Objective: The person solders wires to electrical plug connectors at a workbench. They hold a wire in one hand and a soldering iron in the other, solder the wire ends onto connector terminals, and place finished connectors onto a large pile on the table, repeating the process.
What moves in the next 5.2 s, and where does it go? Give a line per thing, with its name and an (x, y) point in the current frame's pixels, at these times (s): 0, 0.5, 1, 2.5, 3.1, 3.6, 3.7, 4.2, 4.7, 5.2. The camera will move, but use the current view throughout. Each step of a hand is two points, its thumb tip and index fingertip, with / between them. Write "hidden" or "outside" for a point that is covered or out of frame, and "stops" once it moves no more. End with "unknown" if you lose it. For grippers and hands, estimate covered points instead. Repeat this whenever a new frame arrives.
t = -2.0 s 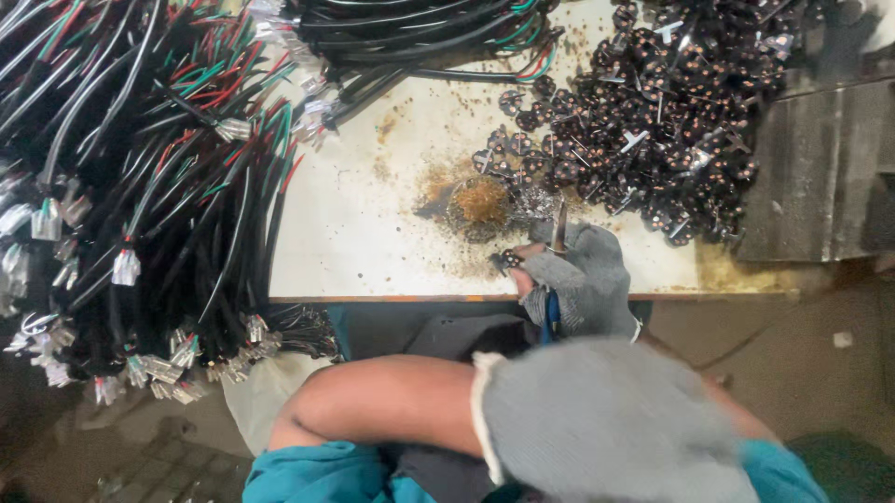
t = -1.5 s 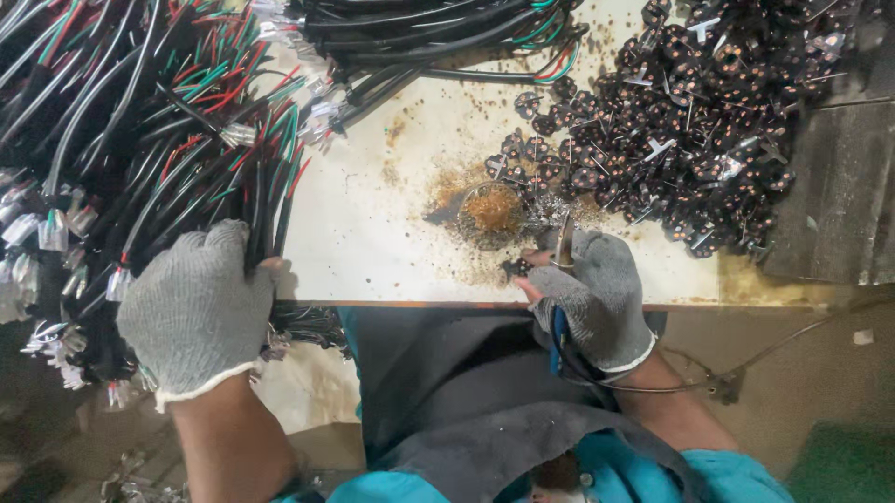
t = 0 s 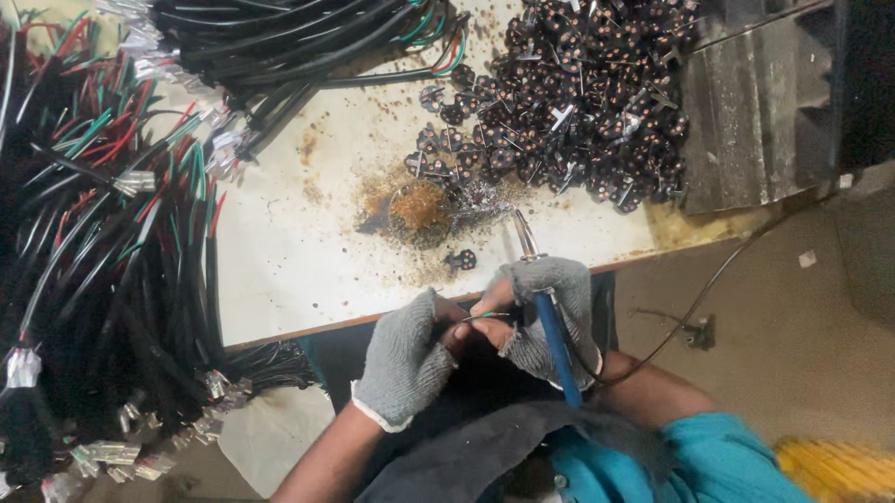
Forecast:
blue-handled soldering iron: (544, 305) (560, 301) (544, 323) (509, 284) (503, 283) (509, 297) (527, 300) (538, 335) (530, 344) (524, 343)
black cable with red and green wires: (459, 324) (440, 326) (443, 328) (357, 239) (361, 232) (410, 301) (431, 298) (440, 293) stops
round black plug connector: (463, 260) (463, 260) (463, 260) (457, 262) (455, 268) (452, 275) stops
left hand: (466, 326)/(456, 327) (450, 331)/(439, 327) (463, 335)/(449, 333) (381, 232)/(372, 231) (386, 228)/(374, 227) (426, 303)/(425, 296) (435, 303)/(437, 294) (440, 298)/(432, 289) (447, 297)/(435, 291) (445, 300)/(442, 285)
right hand: (476, 318)/(483, 314) (483, 313)/(492, 301) (476, 330)/(482, 323) (486, 272)/(483, 263) (465, 288)/(470, 271) (465, 317)/(463, 279) (495, 340)/(491, 278) (509, 334)/(511, 316) (505, 340)/(495, 321) (499, 332)/(499, 328)

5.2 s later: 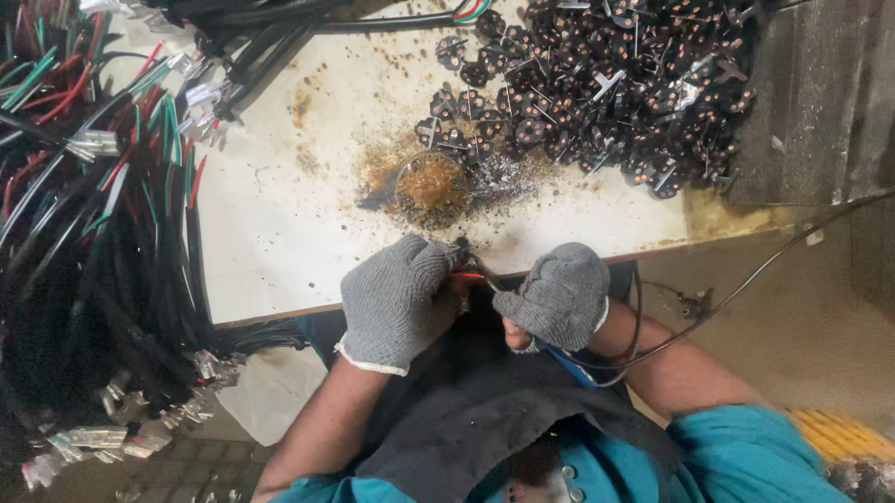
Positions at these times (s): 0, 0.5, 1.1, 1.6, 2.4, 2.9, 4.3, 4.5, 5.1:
blue-handled soldering iron: (531, 324) (542, 326) (536, 328) (544, 325) (552, 315) (541, 266) (561, 273) (564, 275) (550, 285)
black cable with red and green wires: (454, 277) (454, 273) (456, 274) (456, 273) (454, 273) (460, 274) (467, 296) (463, 287) (459, 298)
round black plug connector: (463, 258) (463, 258) (463, 258) (463, 258) (463, 258) (464, 255) (474, 279) (481, 269) (445, 255)
left hand: (453, 282)/(451, 267) (455, 276)/(445, 274) (453, 275)/(455, 261) (451, 279)/(447, 271) (454, 271)/(445, 271) (455, 277)/(449, 267) (472, 317)/(448, 305) (457, 303)/(463, 270) (463, 309)/(460, 300)
right hand: (506, 311)/(505, 307) (519, 323)/(514, 306) (508, 315)/(508, 311) (509, 306)/(523, 312) (520, 306)/(525, 283) (500, 278)/(496, 253) (495, 288)/(500, 282) (505, 288)/(497, 282) (483, 296)/(488, 290)

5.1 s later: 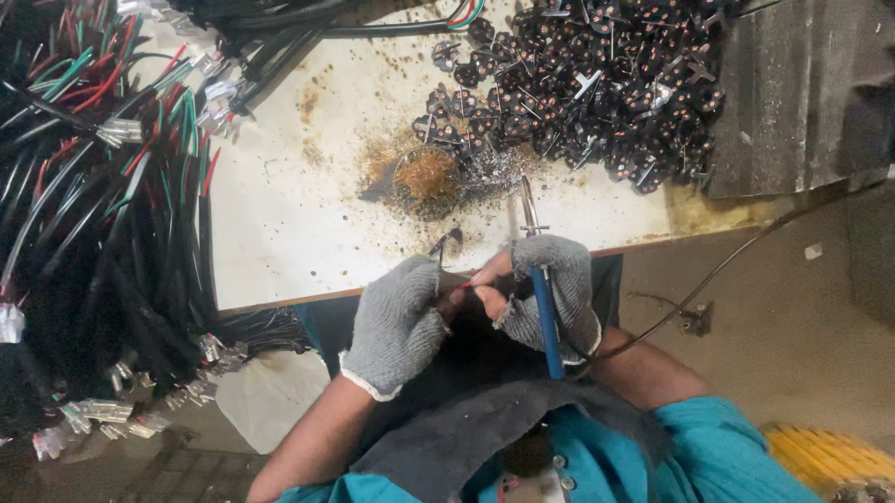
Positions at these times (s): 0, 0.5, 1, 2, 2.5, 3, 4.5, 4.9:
blue-handled soldering iron: (540, 277) (535, 280) (535, 279) (535, 245) (534, 245) (548, 289) (525, 291) (529, 313)
black cable with red and green wires: (453, 289) (452, 296) (433, 293) (355, 202) (349, 209) (442, 307) (446, 251) (446, 252)
round black plug connector: (441, 247) (442, 246) (414, 261) (337, 149) (326, 154) (473, 273) (456, 245) (455, 244)
left hand: (457, 299)/(454, 292) (458, 307)/(456, 294) (447, 299)/(441, 293) (387, 197)/(374, 200) (383, 201)/(365, 215) (466, 331)/(456, 328) (449, 252)/(439, 253) (452, 259)/(444, 254)
right hand: (477, 288)/(481, 282) (477, 290)/(485, 285) (475, 286)/(478, 280) (485, 235)/(488, 233) (485, 233)/(489, 231) (475, 282)/(474, 258) (483, 307)/(490, 261) (497, 307)/(495, 291)

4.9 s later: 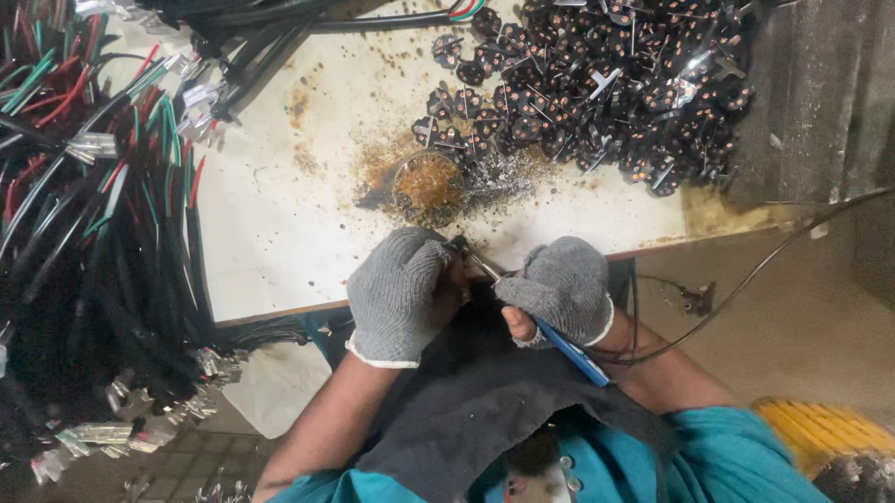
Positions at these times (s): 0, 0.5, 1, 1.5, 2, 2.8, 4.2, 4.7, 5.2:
blue-handled soldering iron: (536, 317) (528, 319) (539, 315) (527, 318) (540, 318) (524, 256) (510, 254) stops
right hand: (502, 311)/(501, 294) (506, 319)/(501, 303) (509, 308)/(499, 286) (508, 324)/(503, 308) (510, 307)/(503, 286) (473, 252)/(469, 244) (470, 247)/(471, 233) (471, 245)/(467, 230) (470, 251)/(464, 239)

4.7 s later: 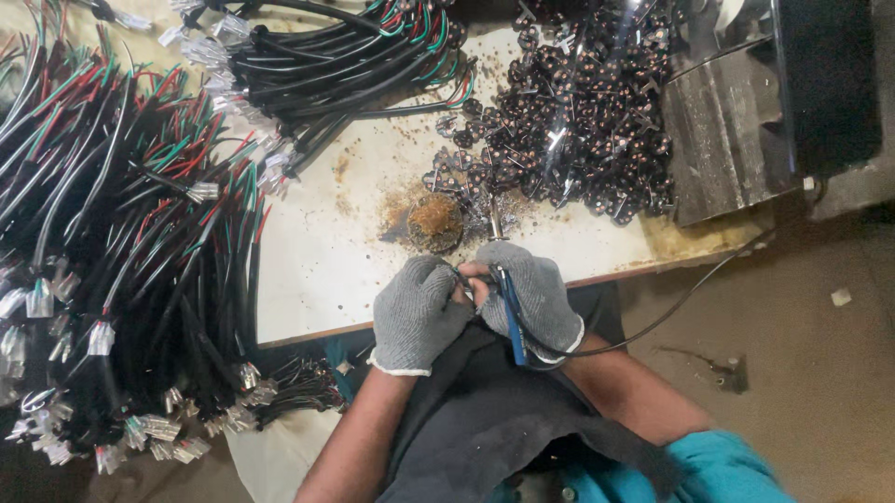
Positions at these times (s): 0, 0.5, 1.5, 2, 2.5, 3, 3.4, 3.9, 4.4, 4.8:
blue-handled soldering iron: (505, 282) (505, 286) (594, 247) (590, 139) (535, 304) (536, 302) (542, 313) (495, 301) (549, 281) (540, 293)
round black plug connector: hidden hidden hidden (553, 135) (474, 299) (480, 293) (482, 307) (469, 315) (469, 278) (467, 280)
left hand: (459, 286)/(449, 286) (455, 298)/(450, 283) (507, 350)/(502, 325) (476, 320)/(462, 313) (466, 324)/(481, 281) (469, 305)/(490, 279) (473, 322)/(468, 311) (467, 342)/(460, 337) (469, 332)/(470, 292) (470, 316)/(463, 294)
right hand: (473, 279)/(469, 266) (472, 282)/(466, 271) (534, 239)/(545, 222) (545, 140)/(576, 93) (488, 311)/(486, 303) (501, 292)/(493, 294) (517, 293)/(501, 310) (480, 293)/(461, 275) (501, 277)/(504, 271) (496, 286)/(499, 287)

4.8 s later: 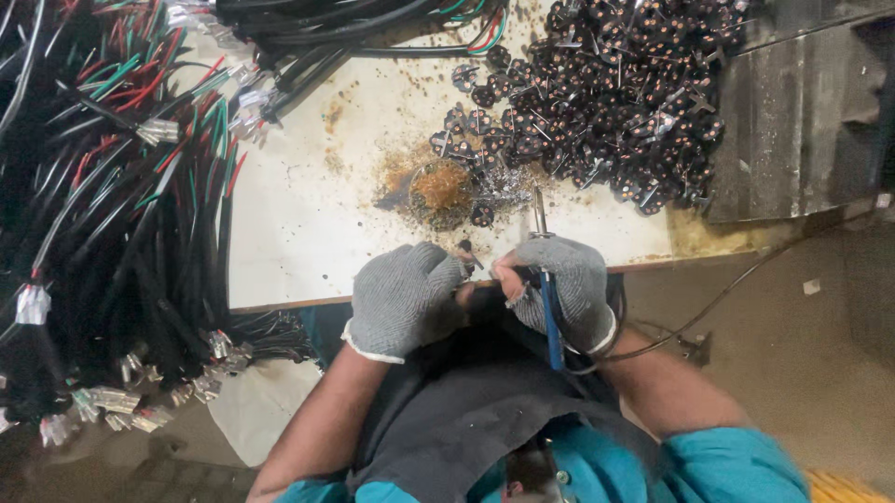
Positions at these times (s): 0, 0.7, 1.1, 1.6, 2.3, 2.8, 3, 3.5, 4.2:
blue-handled soldering iron: (547, 279) (555, 274) (539, 276) (512, 269) (529, 280) (528, 283) (594, 301) (563, 279) (558, 286)
black cable with red and green wires: hidden hidden hidden hidden (258, 218) (412, 307) (452, 319) (460, 292) (453, 297)
black cable with red and green wires: hidden hidden hidden hidden (269, 222) (359, 254) (359, 254) (366, 253) (275, 195)
left hand: (466, 294)/(461, 271) outside (156, 183)/(121, 156) (35, 138)/outside (249, 242)/(230, 234) (399, 323)/(403, 338) (444, 329)/(441, 350) (367, 276)/(348, 262) (465, 313)/(423, 259)
right hand: (499, 266)/(502, 268) (506, 276)/(516, 276) (493, 259)/(508, 274) (461, 268)/(491, 260) (478, 264)/(500, 250) (520, 254)/(501, 242) (516, 296)/(515, 272) (486, 267)/(496, 262) (486, 293)/(496, 284)

